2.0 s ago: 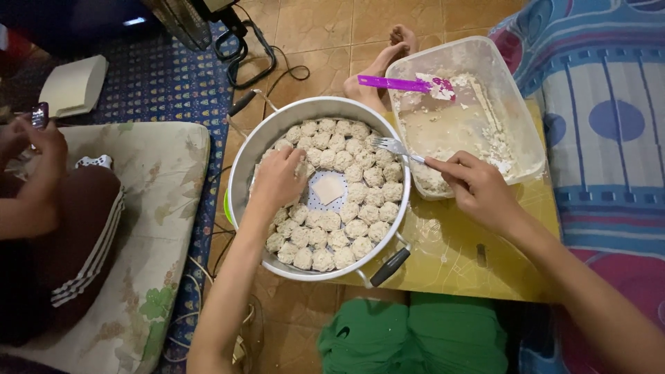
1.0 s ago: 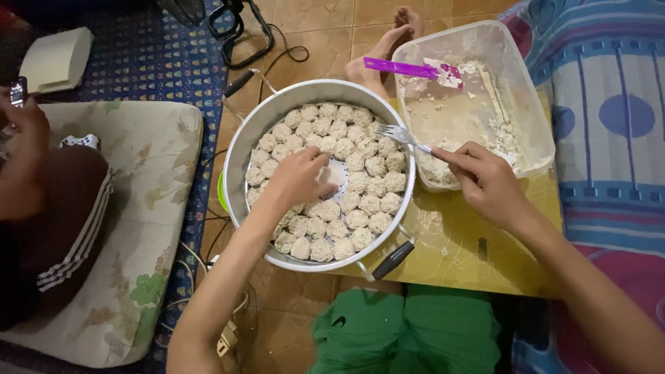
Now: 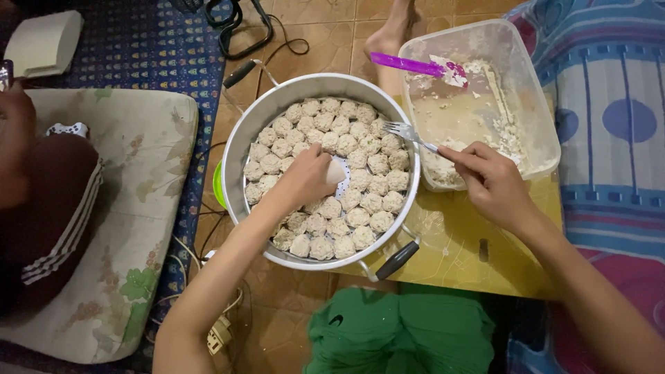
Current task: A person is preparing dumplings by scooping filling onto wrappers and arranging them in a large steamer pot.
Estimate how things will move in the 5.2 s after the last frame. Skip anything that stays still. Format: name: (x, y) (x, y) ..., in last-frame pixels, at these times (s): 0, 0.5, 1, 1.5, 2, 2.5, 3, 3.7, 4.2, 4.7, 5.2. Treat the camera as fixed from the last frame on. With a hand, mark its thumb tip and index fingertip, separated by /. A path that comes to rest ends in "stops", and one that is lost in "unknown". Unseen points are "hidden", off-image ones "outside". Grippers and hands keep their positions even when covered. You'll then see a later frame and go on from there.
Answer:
metal fork: (416, 138) (415, 138) (414, 139) (419, 141) (416, 143) (417, 141) (428, 136) (519, 128) (493, 148) (484, 147) (488, 144)
square dumpling wrapper: (334, 172) (333, 172) (332, 172) (332, 169) (345, 121) (346, 119) (345, 123) (347, 121) (342, 119) (349, 122) (348, 119)
left hand: (333, 187)/(328, 162) (335, 186)/(329, 158) (331, 187)/(330, 163) (324, 167)/(332, 152) (337, 117)/(347, 101) (345, 140)/(345, 115) (339, 132)/(342, 115) (342, 126)/(347, 113) (348, 126)/(349, 115) (342, 121)/(355, 110) (347, 127)/(345, 113)
right hand: (461, 163)/(441, 150) (461, 164)/(439, 151) (459, 164)/(439, 149) (460, 165)/(440, 150) (458, 165)/(436, 151) (461, 165)/(438, 151) (463, 157)/(444, 143) (561, 143)/(527, 132) (533, 140)/(531, 152) (512, 139)/(516, 140) (512, 134)/(514, 131)

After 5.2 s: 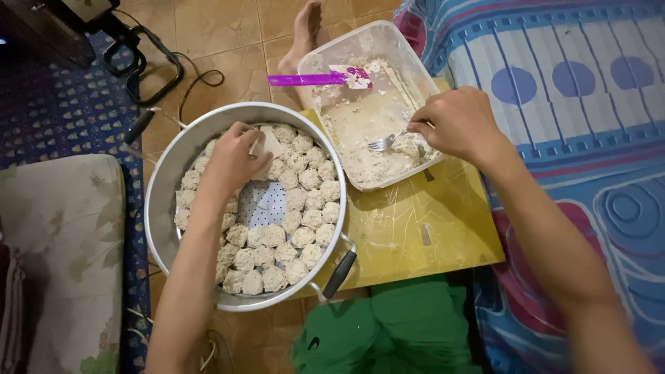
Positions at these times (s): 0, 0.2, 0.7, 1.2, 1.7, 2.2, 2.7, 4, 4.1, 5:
metal fork: (398, 137) (396, 137) (393, 139) (390, 140) (390, 138) (387, 128) (316, 138) (404, 146) (399, 150) (386, 146)
square dumpling wrapper: (266, 143) (265, 143) (262, 148) (244, 137) (249, 147) (247, 151) (281, 145) (271, 145) (274, 146) (289, 150)
left hand: (268, 151)/(263, 138) (266, 151)/(263, 136) (245, 141)/(261, 135) (224, 129)/(243, 117) (248, 143)/(244, 136) (241, 137)/(247, 124) (255, 125)/(282, 110) (268, 137)/(270, 113) (271, 137)/(272, 114) (288, 142)/(294, 121)
right hand: (415, 124)/(416, 121) (416, 126)/(415, 121) (417, 126)/(418, 124) (412, 129)/(419, 123) (412, 129)/(420, 123) (413, 124)/(420, 117) (369, 145)/(344, 139) (431, 134)/(436, 130) (424, 138)/(431, 134) (408, 134)/(414, 131)

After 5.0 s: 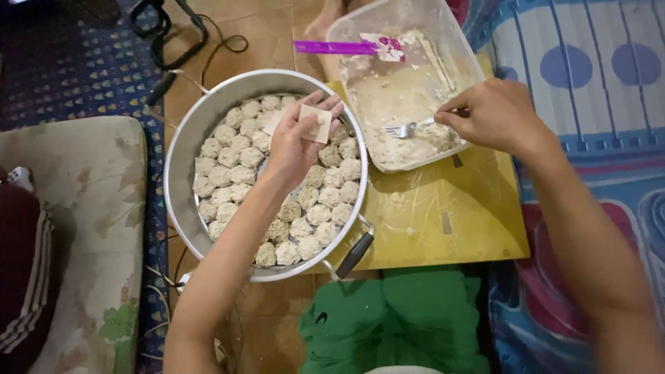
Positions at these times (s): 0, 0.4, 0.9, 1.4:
right hand: (442, 115)/(448, 112) (445, 118)/(452, 111) (445, 121)/(455, 117) (451, 116)/(464, 109)

